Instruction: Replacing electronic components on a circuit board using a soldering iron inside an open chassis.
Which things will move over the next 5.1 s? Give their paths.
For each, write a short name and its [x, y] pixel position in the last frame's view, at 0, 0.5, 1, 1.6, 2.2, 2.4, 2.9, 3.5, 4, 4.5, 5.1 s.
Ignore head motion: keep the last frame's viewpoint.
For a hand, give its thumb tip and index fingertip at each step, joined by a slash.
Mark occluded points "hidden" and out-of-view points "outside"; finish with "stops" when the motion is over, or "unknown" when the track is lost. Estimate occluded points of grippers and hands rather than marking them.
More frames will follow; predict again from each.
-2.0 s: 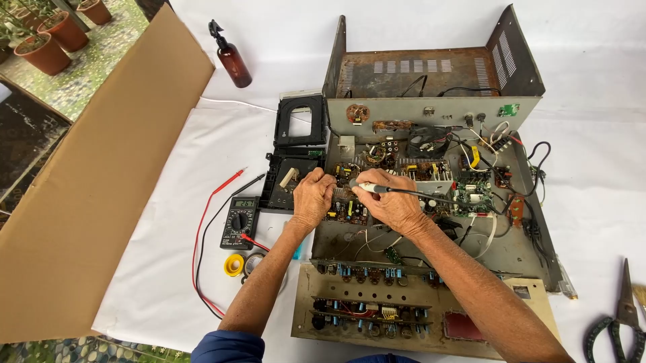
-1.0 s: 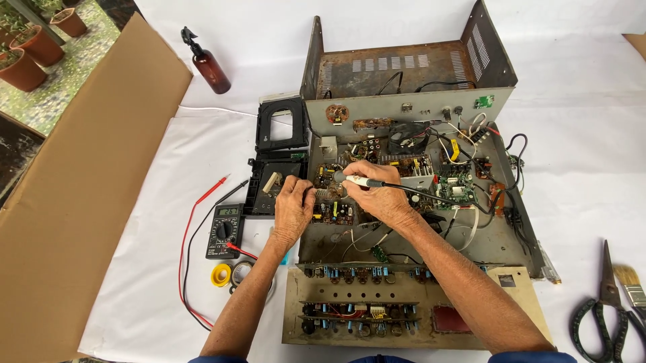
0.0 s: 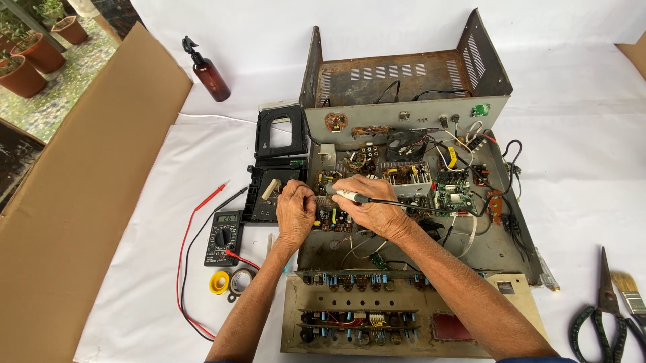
right hand: [336, 194]/[334, 188] [335, 203]/[338, 197] [343, 212]/[339, 200] [332, 196]/[333, 189] [330, 196]/[337, 193] [328, 194]/[345, 198] [334, 194]/[333, 191] [330, 200]/[336, 195] [332, 196]/[333, 189] [331, 197]/[338, 193] [332, 203]/[339, 195]

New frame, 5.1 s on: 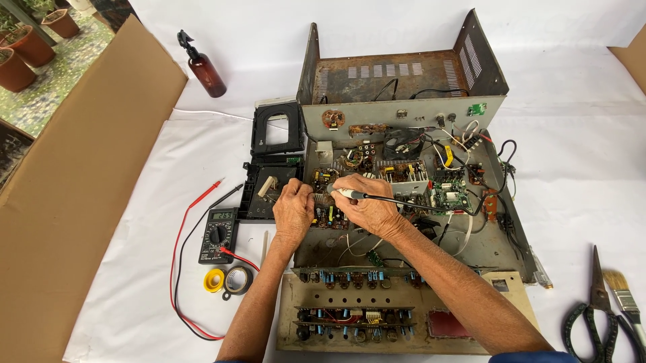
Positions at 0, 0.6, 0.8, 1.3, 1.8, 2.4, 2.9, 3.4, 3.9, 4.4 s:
left hand: [311, 194]/[310, 195] [311, 194]/[310, 195] [311, 195]/[311, 195] [310, 195]/[311, 195] [309, 194]/[310, 194] [314, 172]/[314, 172] [302, 176]/[301, 178] [305, 191]/[307, 191] [302, 195]/[307, 190] [308, 202]/[311, 198]
right hand: [329, 201]/[336, 193] [331, 204]/[334, 192] [332, 206]/[335, 193] [340, 204]/[340, 192] [337, 198]/[338, 186] [336, 193]/[340, 178] [336, 191]/[341, 175] [333, 186]/[340, 173] [329, 193]/[337, 181] [336, 197]/[343, 197]

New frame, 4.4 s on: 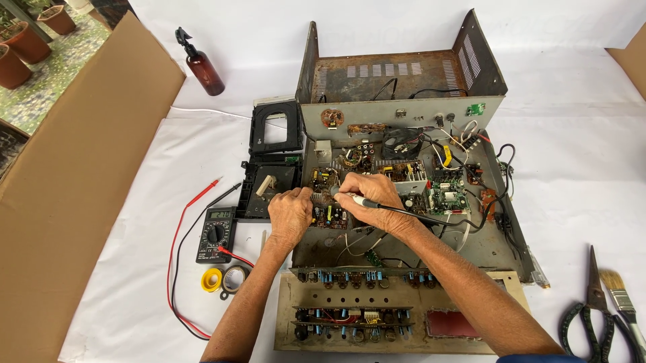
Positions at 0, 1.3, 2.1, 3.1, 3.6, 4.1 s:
white and grey soldering iron: [351, 197] [351, 197] [354, 198] [359, 191] stops
right hand: [335, 196]/[342, 196] [338, 197]/[340, 194] [341, 196]/[341, 196] [346, 189]/[344, 188] stops

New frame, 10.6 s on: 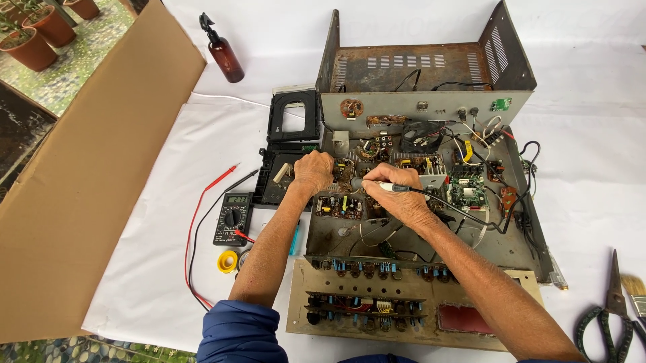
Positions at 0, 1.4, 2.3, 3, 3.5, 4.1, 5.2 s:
left hand: [328, 175]/[327, 175] [324, 174]/[325, 172] [316, 168]/[312, 170] [316, 172]/[312, 175] stops

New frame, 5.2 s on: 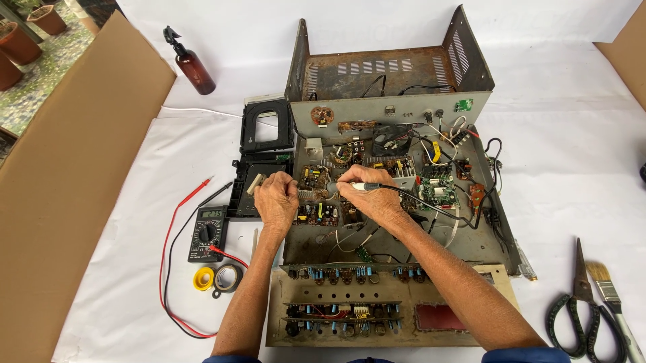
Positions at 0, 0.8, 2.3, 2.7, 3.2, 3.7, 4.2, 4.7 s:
white and grey soldering iron: [352, 186] [388, 191] [518, 184] [538, 182] [524, 183] [478, 186] [349, 160] [344, 150]
left hand: [294, 182]/[290, 187] [307, 182]/[303, 186] [300, 191]/[301, 193] [299, 189]/[303, 191] [298, 191]/[305, 194] [302, 191]/[306, 192] [309, 182]/[304, 192] [306, 182]/[304, 186]
right hand: [340, 183]/[340, 180] [372, 203]/[366, 191] [532, 187]/[534, 172] [553, 183]/[553, 173] [539, 184]/[543, 168] [484, 189]/[487, 172] [339, 168]/[338, 160] [335, 150]/[339, 154]

